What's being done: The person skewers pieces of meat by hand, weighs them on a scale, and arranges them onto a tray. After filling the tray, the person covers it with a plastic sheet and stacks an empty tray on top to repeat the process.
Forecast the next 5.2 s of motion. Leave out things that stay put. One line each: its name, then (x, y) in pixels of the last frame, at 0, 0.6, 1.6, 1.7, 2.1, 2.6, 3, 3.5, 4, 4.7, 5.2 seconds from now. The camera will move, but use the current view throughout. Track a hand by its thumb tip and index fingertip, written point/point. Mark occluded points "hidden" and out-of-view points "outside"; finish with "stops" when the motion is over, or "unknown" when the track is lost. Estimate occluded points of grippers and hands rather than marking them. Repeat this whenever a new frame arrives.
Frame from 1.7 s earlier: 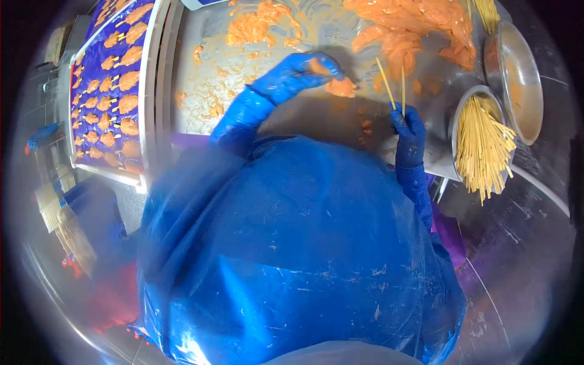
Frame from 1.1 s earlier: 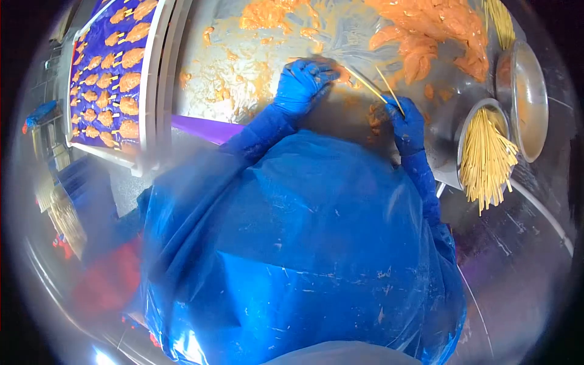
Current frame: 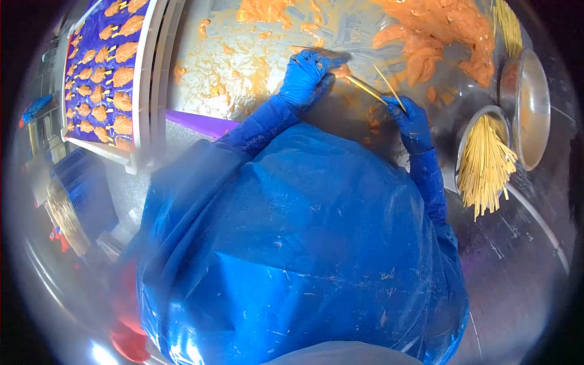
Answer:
marinated meat piece: (339, 71) (332, 66) (333, 67) (333, 66) (329, 65) (327, 64) (328, 65) (328, 66) (328, 67) (323, 66) (320, 65)
bamboo skewer: (360, 85) (355, 82) (349, 79) (350, 79) (351, 82) (348, 80) stops
bamboo skewer: (390, 88) (378, 79) (359, 70) (362, 69) (380, 74) (371, 66) (366, 62) (356, 57) stops
left hand: (329, 76)/(341, 62) (327, 73)/(339, 52) (323, 70)/(330, 56) (321, 68)/(328, 54) (313, 62)/(318, 54) (312, 65)/(320, 54) (312, 68)/(320, 53) (342, 98)/(346, 61) (330, 82)/(327, 42) (340, 91)/(344, 57) (313, 82)/(314, 47)
right hand: (390, 106)/(386, 99) (381, 98)/(376, 94) (365, 90)/(361, 85) (368, 91)/(365, 87) (379, 98)/(377, 99) (369, 95)/(366, 92) (362, 90)/(361, 89) (354, 87)/(354, 85) stops

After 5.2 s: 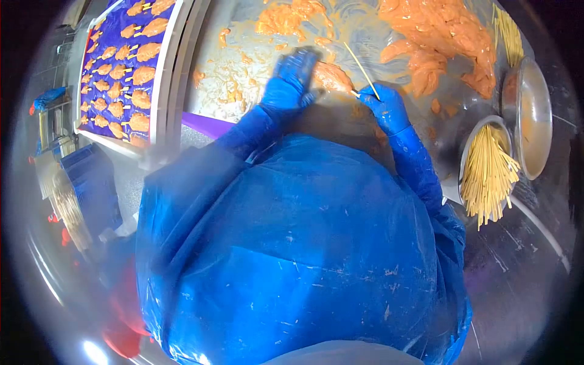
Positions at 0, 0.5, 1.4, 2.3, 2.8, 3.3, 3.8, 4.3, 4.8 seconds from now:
marinated meat piece: (331, 78) (375, 25) hidden hidden hidden hidden hidden hidden hidden
bamboo skewer: (354, 93) (392, 60) outside hidden hidden hidden hidden hidden hidden
bamboo skewer: (362, 69) (416, 46) (432, 65) (427, 107) (415, 97) (397, 104) (394, 109) (401, 103) (388, 102)
marinated meat piece: hidden hidden hidden (385, 69) (372, 73) (355, 85) (359, 90) (357, 80) (355, 71)
left hand: (325, 93)/(327, 60) outside (368, 87)/(378, 78) (366, 71)/(374, 65) (348, 74)/(357, 67) (344, 88)/(358, 65) (362, 77)/(368, 68) (387, 75)/(394, 49) (340, 66)/(347, 56)
right hand: (362, 98)/(362, 97) (396, 72)/(391, 70) (426, 80)/(418, 75) (423, 131)/(414, 126) (418, 121)/(409, 115) (408, 128)/(405, 120) (407, 132)/(404, 127) (410, 129)/(408, 123) (405, 127)/(405, 121)

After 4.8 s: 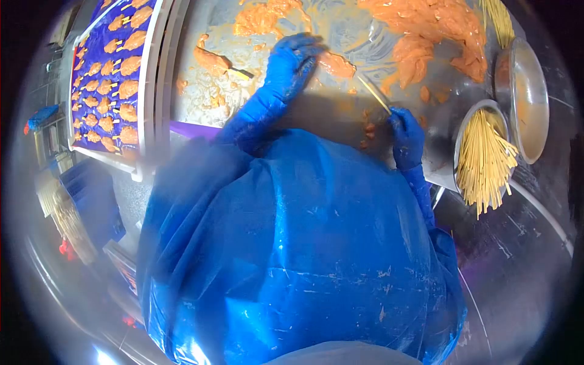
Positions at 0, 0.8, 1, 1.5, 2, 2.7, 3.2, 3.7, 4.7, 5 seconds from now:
bamboo skewer: (374, 93) (372, 83) (371, 83) (365, 80) (362, 81) (363, 83) (363, 83) (359, 81) (352, 74) (356, 80)
marinated meat piece: (335, 64) (347, 70) (347, 71) (347, 71) (340, 69) (343, 70) (345, 71) (343, 70) (337, 67) (332, 68)
left hand: (319, 61)/(325, 50) (339, 74)/(348, 66) (339, 73)/(347, 67) (340, 75)/(348, 67) (324, 70)/(330, 60) (329, 75)/(334, 63) (331, 76)/(336, 65) (330, 72)/(334, 61) (321, 68)/(324, 57) (310, 63)/(312, 56)
right hand: (393, 118)/(393, 111) (395, 99)/(396, 98) (395, 98)/(396, 96) (385, 92)/(386, 91) (381, 92)/(380, 92) (383, 93)/(384, 92) (380, 91)/(383, 91) (370, 87)/(370, 88) (358, 77)/(359, 77) (370, 90)/(368, 86)

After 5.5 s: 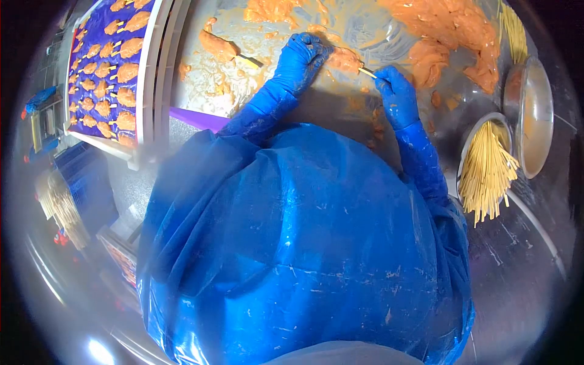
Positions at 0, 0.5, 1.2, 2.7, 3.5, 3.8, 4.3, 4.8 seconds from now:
marinated meat piece: hidden hidden hidden (191, 67) (163, 80) (52, 124) (82, 42) (68, 60)
bamboo skewer: hidden hidden hidden (217, 83) (99, 95) (56, 111) (71, 49) (71, 55)
bamboo skewer: (366, 72) (362, 71) (367, 78) outside (251, 20) outside (150, 13) (135, 12)
marinated meat piece: (343, 60) (351, 66) (357, 70) outside (204, 8) (118, 3) (117, 27) (100, 51)
left hand: (325, 57)/(329, 50) (354, 87)/(353, 48) (360, 101)/(361, 61) (211, 96)/(233, 102) (206, 88)/(210, 81) (56, 112)/(58, 106) (66, 50)/(69, 47) (87, 42)/(93, 33)
right hand: (378, 82)/(377, 78) (368, 76)/(369, 74) (374, 84)/(371, 79) outside (248, 24)/(246, 23) outside (131, 21)/(136, 19) (104, 22)/(108, 22)

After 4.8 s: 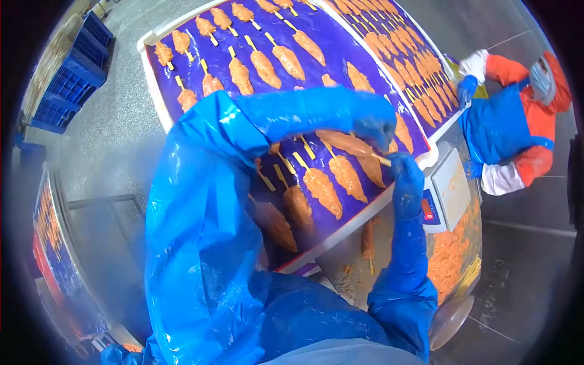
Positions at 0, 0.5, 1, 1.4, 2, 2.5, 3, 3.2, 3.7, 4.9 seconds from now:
bamboo skewer: (382, 160) (348, 80) (308, 14) (308, 14) (308, 14) hidden hidden hidden hidden hidden
marinated meat piece: (347, 143) (344, 52) (322, 31) (322, 31) (322, 31) hidden hidden hidden hidden hidden
skewered meat piece: (368, 242) (368, 242) (368, 242) (368, 245) (369, 243) (366, 237) (361, 227) stops
white perforated plastic tray: hidden hidden hidden hidden hidden hidden hidden (296, 230) (302, 215) (226, 315)
left hand: (379, 147)/(383, 144) (344, 23)/(339, 25) (342, 60)/(345, 54) (212, 114)/(217, 84) (282, 66)/(293, 33) (411, 201)/(424, 191) (323, 295)/(326, 290) (265, 265)/(265, 260) (299, 211)/(288, 205) outside/(203, 359)
right hand: (394, 160)/(390, 159) (416, 175)/(409, 166) (376, 253)/(380, 253) (365, 267)/(373, 265) (368, 267)/(373, 267) (366, 280)/(370, 275) (334, 329)/(331, 325) (328, 336)/(326, 331) (325, 323)/(324, 320) (284, 292)/(279, 288)

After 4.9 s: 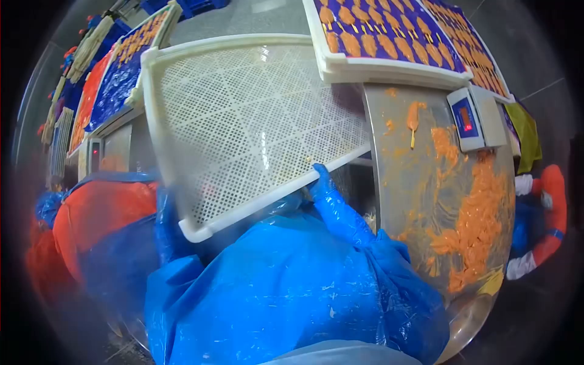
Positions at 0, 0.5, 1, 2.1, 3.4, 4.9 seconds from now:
white perforated plastic tray: (251, 128) (134, 135) (54, 110) (385, 9) (433, 56) hidden
purple plastic sheet: (317, 340) (317, 340) (317, 340) (317, 340) (317, 340) outside
left hand: (179, 179)/(179, 166) (75, 258)/(65, 237) (80, 259)/(72, 244) outside outside outside
right hand: (315, 164)/(311, 163) (216, 147)/(207, 151) outside (361, 79)/(359, 67) (367, 63)/(353, 58) outside

